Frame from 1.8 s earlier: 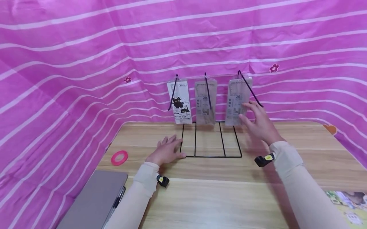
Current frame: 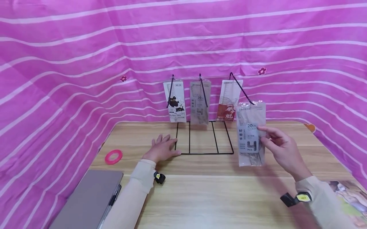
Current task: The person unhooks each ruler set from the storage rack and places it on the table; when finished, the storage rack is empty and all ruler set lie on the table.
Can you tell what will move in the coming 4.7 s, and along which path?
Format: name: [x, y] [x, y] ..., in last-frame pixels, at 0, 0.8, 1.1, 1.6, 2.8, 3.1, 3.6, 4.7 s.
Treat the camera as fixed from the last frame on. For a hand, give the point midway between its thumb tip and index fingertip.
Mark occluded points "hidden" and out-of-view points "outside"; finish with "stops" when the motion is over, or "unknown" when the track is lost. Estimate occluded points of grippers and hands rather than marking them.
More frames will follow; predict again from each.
translucent pinkish-grey ruler set: [251, 134] [281, 141] [278, 140] [277, 138] [273, 139] stops
red and white ruler set: [229, 101] [229, 101] [229, 101] [229, 101] [231, 99] [228, 101] [229, 101] [253, 132]
right hand: [260, 133] [283, 135] [279, 133] [278, 135] [235, 108] [230, 103] [228, 103] [259, 129]

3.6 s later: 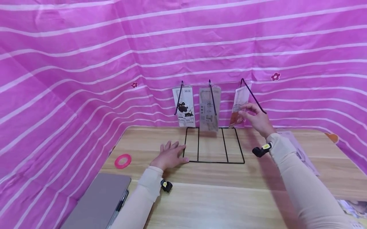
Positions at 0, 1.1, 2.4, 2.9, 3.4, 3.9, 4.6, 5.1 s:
red and white ruler set: [240, 107] [265, 141] [268, 146] stops
right hand: [239, 109] [273, 138] [269, 141] [268, 142] [236, 133] [213, 118] [213, 115] [216, 114]

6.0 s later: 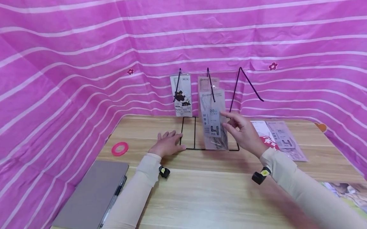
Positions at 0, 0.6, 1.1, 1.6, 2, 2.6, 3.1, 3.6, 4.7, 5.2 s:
translucent grey ruler set: [214, 120] [228, 142] [266, 177] [268, 192] stops
pink ruler set: [208, 85] [208, 85] [208, 85] [208, 85] [208, 85] [208, 85] [208, 85] [208, 98] [213, 111] [218, 134]
right hand: [221, 119] [238, 143] [270, 167] [269, 185] [266, 181] [234, 136] [215, 113] [210, 106] [215, 115] [223, 139]

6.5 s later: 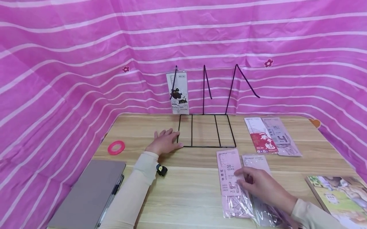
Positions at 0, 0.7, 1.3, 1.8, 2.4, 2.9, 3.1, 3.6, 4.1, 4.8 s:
white ruler set with black cats: [178, 93] [178, 93] [178, 93] [178, 93] [178, 93] [181, 94] [182, 94] [183, 95] [184, 104] [174, 133]
right hand: [234, 181] [236, 145] [227, 139] stops

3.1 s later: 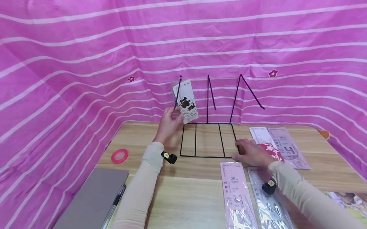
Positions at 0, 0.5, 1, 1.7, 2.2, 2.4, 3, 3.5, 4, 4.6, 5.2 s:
white ruler set with black cats: [186, 102] [187, 103] [188, 112] [177, 141] [189, 175] [195, 184] [204, 194] stops
left hand: [180, 111] [186, 108] [182, 114] [170, 142] [183, 172] [191, 180] [202, 189] [198, 181] [182, 146] [178, 113] [182, 110]

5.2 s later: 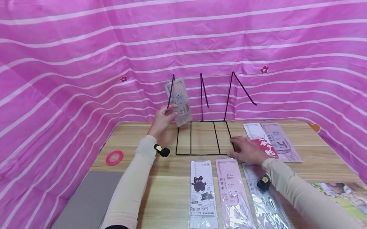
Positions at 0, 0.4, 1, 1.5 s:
translucent grey ruler set: [179, 102] [179, 105] [176, 124] [169, 148]
left hand: [175, 109] [176, 107] [169, 123] [160, 147]

